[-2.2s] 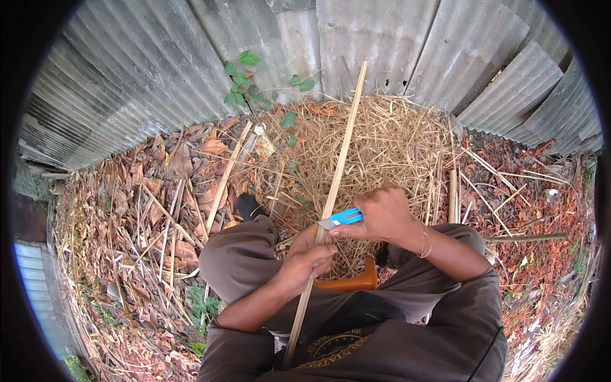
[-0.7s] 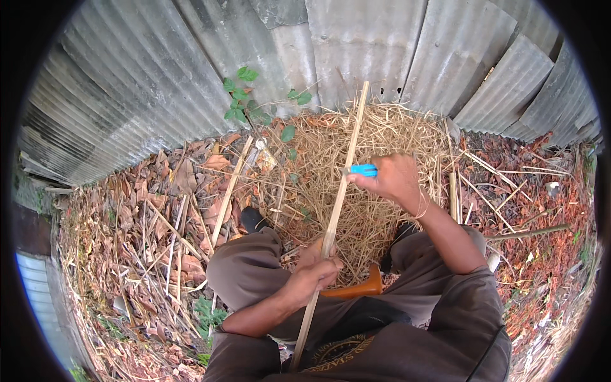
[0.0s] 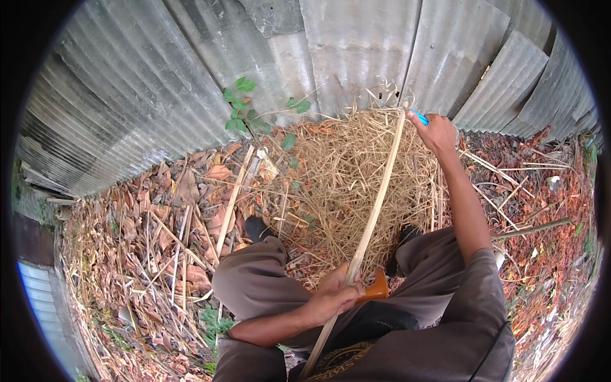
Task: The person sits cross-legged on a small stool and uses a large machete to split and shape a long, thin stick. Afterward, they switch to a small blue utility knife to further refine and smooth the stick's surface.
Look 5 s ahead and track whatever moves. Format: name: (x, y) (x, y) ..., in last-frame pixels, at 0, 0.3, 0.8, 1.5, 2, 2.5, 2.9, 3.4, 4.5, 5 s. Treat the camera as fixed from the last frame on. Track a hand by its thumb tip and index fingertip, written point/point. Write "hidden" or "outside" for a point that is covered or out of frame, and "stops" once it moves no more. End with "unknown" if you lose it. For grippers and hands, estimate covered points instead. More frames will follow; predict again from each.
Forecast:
long thin bamboo stick: (365, 241) (321, 221) (330, 220) (355, 229) (368, 233) (331, 226) (334, 227) (340, 233) (337, 231) (328, 228)
small blue utility knife: (419, 117) (410, 148) (351, 230) (395, 144) (377, 182) (354, 224) (358, 205) (363, 203) (407, 147) (351, 216)
left hand: (363, 290)/(359, 280) (330, 264)/(326, 257) (336, 259)/(331, 254) (357, 277)/(350, 268) (364, 291)/(356, 282) (336, 266)/(335, 256) (341, 269)/(336, 258) (344, 275)/(338, 266) (337, 269)/(336, 263) (333, 265)/(332, 253)
right hand: (410, 114)/(430, 130) (397, 144)/(416, 163) (340, 249)/(372, 224) (376, 149)/(402, 153) (449, 98)/(460, 126) (343, 242)/(374, 224) (348, 220)/(378, 200) (348, 221)/(379, 204) (389, 146)/(413, 163) (340, 229)/(371, 212)

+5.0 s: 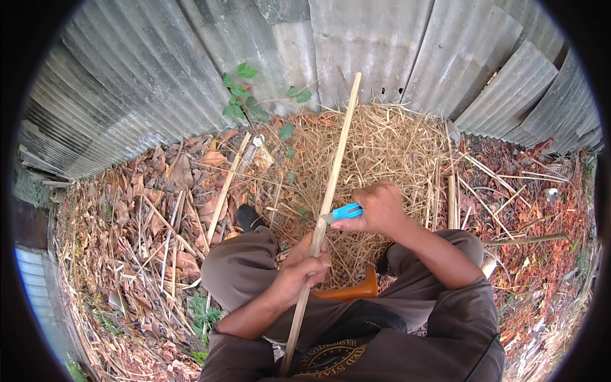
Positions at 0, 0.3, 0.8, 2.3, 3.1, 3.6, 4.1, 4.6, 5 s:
long thin bamboo stick: (322, 223) (326, 229) (330, 230) (326, 216) (331, 225) (379, 247) (326, 214) (336, 221) (332, 222)
small blue utility knife: (346, 212) (353, 198) (362, 175) (354, 199) (359, 183) (353, 200) (346, 221) (363, 185) (355, 204)
left hand: (325, 262)/(324, 249) (329, 267)/(329, 254) (334, 267)/(330, 255) (317, 231)/(333, 240) (324, 237)/(337, 244) (349, 275)/(357, 287) (306, 230)/(320, 256) (320, 236)/(330, 261) (314, 237)/(324, 262)
right hand: (334, 225)/(366, 209) (342, 204)/(374, 200) (349, 190)/(376, 177) (336, 221)/(368, 201) (345, 196)/(376, 184) (443, 106)/(447, 136) (333, 241)/(369, 218) (350, 195)/(380, 188) (338, 221)/(369, 210)

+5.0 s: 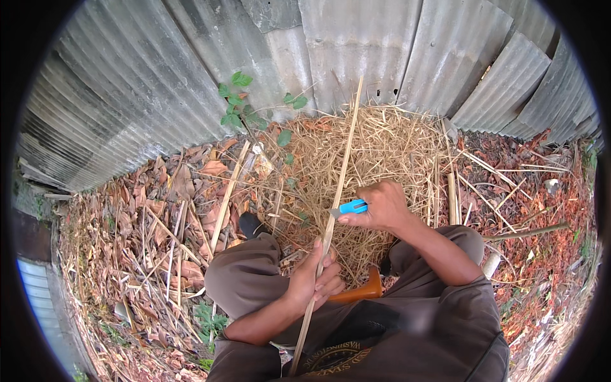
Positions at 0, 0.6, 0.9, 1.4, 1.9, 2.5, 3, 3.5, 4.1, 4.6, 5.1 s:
long thin bamboo stick: (330, 226) (349, 237) (369, 251) (313, 231) (326, 227) (332, 234) (358, 237) (321, 221) (329, 225) (346, 233) (339, 232)
small blue utility knife: (352, 207) (391, 147) (439, 123) (352, 197) (354, 199) (354, 208) (353, 208) (351, 209) (349, 205) (383, 146) (368, 168)
left hand: (313, 242)/(324, 265) (330, 256)/(339, 280) (346, 272)/(351, 298) (305, 235)/(326, 233) (326, 250)/(327, 230) (335, 267)/(335, 248) (350, 275)/(348, 249) (327, 245)/(320, 220) (335, 251)/(333, 232) (343, 264)/(343, 245) (340, 262)/(340, 243)
right hand: (336, 225)/(367, 212) (376, 151)/(398, 163) (429, 114)/(436, 140) (337, 207)/(366, 203) (335, 216)/(368, 203) (343, 211)/(372, 204) (427, 112)/(436, 139) (339, 225)/(366, 208) (338, 209)/(365, 196) (362, 157)/(387, 168) (353, 177)/(381, 179)

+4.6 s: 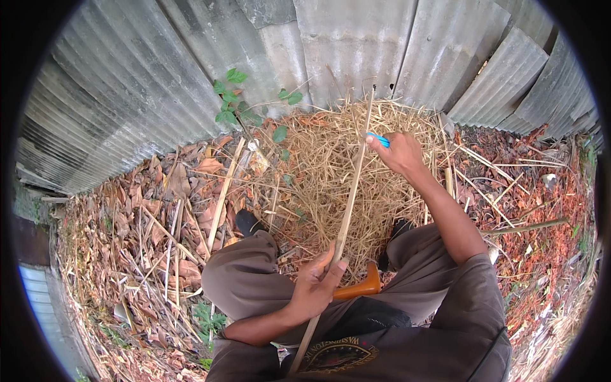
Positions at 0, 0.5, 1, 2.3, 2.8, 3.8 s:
long thin bamboo stick: (344, 229) (337, 229) (360, 241) (331, 226) (332, 226) (326, 220)
small blue utility knife: (380, 140) (365, 163) (419, 122) (352, 202) (355, 199) (374, 178)
left hand: (341, 261)/(340, 242) (338, 258)/(338, 239) (349, 280)/(351, 259) (334, 258)/(335, 241) (334, 264)/(335, 244) (321, 251)/(331, 231)
right hand: (359, 152)/(384, 162) (350, 172)/(378, 174) (406, 113)/(420, 138) (342, 204)/(373, 199) (342, 215)/(372, 201) (362, 185)/(385, 182)

